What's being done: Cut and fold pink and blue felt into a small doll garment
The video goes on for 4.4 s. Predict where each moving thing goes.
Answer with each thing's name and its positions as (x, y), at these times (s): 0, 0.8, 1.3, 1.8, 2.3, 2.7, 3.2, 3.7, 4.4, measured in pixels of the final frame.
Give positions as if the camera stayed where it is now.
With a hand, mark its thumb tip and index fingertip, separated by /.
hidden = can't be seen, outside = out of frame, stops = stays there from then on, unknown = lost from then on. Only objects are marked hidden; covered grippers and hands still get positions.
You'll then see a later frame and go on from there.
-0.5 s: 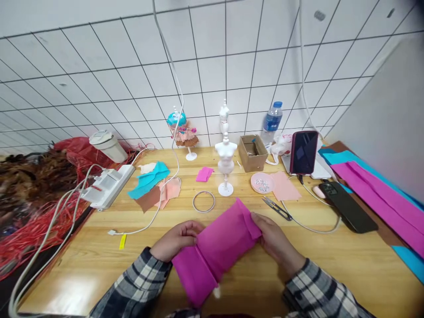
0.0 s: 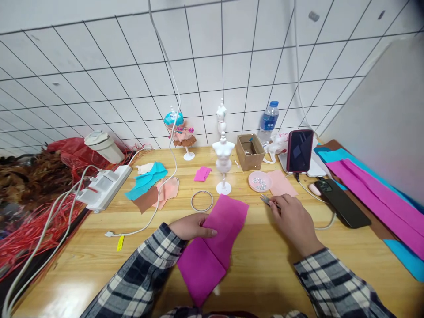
magenta felt sheet: (212, 248) (215, 239) (215, 236) stops
black thread snips: (266, 201) (251, 215) (243, 219) (238, 220) (238, 222) (238, 221) (238, 221) (236, 220) hidden
left hand: (220, 235)/(225, 232) (219, 226)/(217, 206) (219, 217)/(217, 207) (217, 215)/(211, 195) (217, 215)/(211, 195) (217, 214)/(214, 199) (219, 218)/(214, 200) stops
right hand: (271, 203)/(270, 203) (253, 219)/(252, 221) (246, 214)/(249, 225) (242, 216)/(246, 227) (241, 216)/(245, 228) (240, 216)/(243, 226) (240, 216)/(243, 227) (238, 215)/(241, 226) (236, 216)/(239, 225)

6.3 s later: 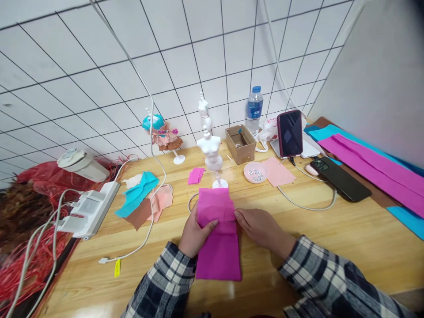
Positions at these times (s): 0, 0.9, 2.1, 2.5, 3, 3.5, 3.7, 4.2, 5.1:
magenta felt sheet: (219, 237) (219, 238) (219, 239) (219, 239) (219, 239) (219, 240) (219, 242) (222, 244) (223, 245)
left hand: (218, 218)/(207, 196) (219, 218)/(210, 201) (220, 219)/(209, 199) (219, 218)/(208, 198) (220, 218)/(209, 199) (221, 220)/(210, 200) (222, 221)/(211, 201) stops
right hand: (235, 214)/(239, 223) (238, 211)/(243, 221) stops

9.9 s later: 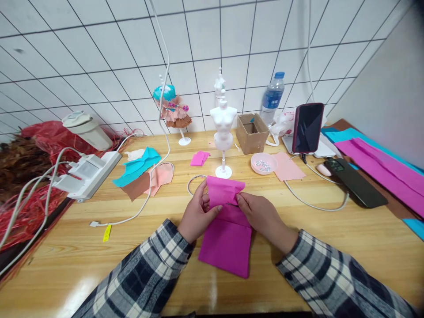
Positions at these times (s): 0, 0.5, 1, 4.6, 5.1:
magenta felt sheet: (226, 232) (226, 231) (227, 233) hidden (225, 219)
black thread snips: (234, 205) (234, 204) (234, 204) (235, 201) (250, 193)
right hand: (237, 197)/(240, 209) (237, 197)/(240, 209) (236, 198)/(238, 209) (238, 194)/(238, 207) (253, 183)/(255, 196)

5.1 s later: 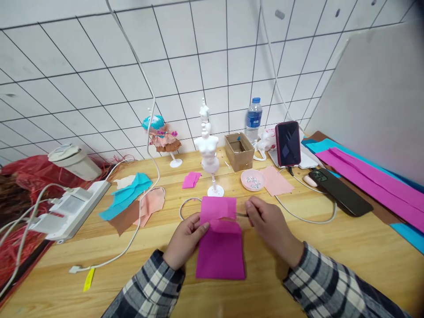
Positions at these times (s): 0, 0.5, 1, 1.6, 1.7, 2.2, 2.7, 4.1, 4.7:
magenta felt sheet: (220, 247) (221, 253) (226, 260) (228, 268) (228, 268) (231, 274) (231, 274) (232, 277) (233, 277)
black thread snips: (243, 215) (231, 225) (228, 228) (228, 229) stops
left hand: (213, 225)/(216, 217) (220, 230)/(215, 210) (224, 232)/(220, 214) (223, 234)/(222, 214) (223, 234)/(223, 216) (226, 236)/(227, 222) (223, 236)/(227, 219) (221, 233)/(221, 212) (224, 235)/(224, 213)
right hand: (245, 203)/(249, 217) (235, 215)/(238, 224) (231, 219)/(234, 228) (230, 219)/(234, 228) (229, 220)/(234, 229) (228, 221)/(234, 230) (230, 219)/(235, 228) stops

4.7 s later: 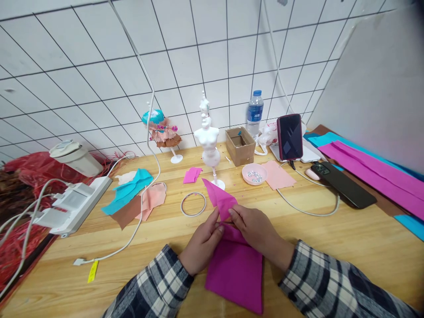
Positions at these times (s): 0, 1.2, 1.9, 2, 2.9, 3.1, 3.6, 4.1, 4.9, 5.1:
magenta felt sheet: (235, 268) (170, 195) (160, 199) stops
cut magenta felt piece: hidden (220, 212) (221, 249) (222, 248) (216, 259) (215, 248) stops
black thread snips: (227, 223) (241, 202) (235, 234) (237, 232) (228, 221) (229, 213) (220, 216) stops
left hand: (225, 227)/(226, 207) (159, 208)/(168, 203) (210, 231)/(226, 221) (202, 228)/(224, 228) (222, 230)/(223, 228) (218, 222)/(215, 226) (218, 220)/(218, 223) stops
right hand: (231, 210)/(234, 222) (239, 205)/(240, 202) (232, 241)/(217, 214) (231, 238)/(219, 209) (221, 229)/(214, 209) (227, 210)/(220, 211) (222, 216)/(226, 222) stops

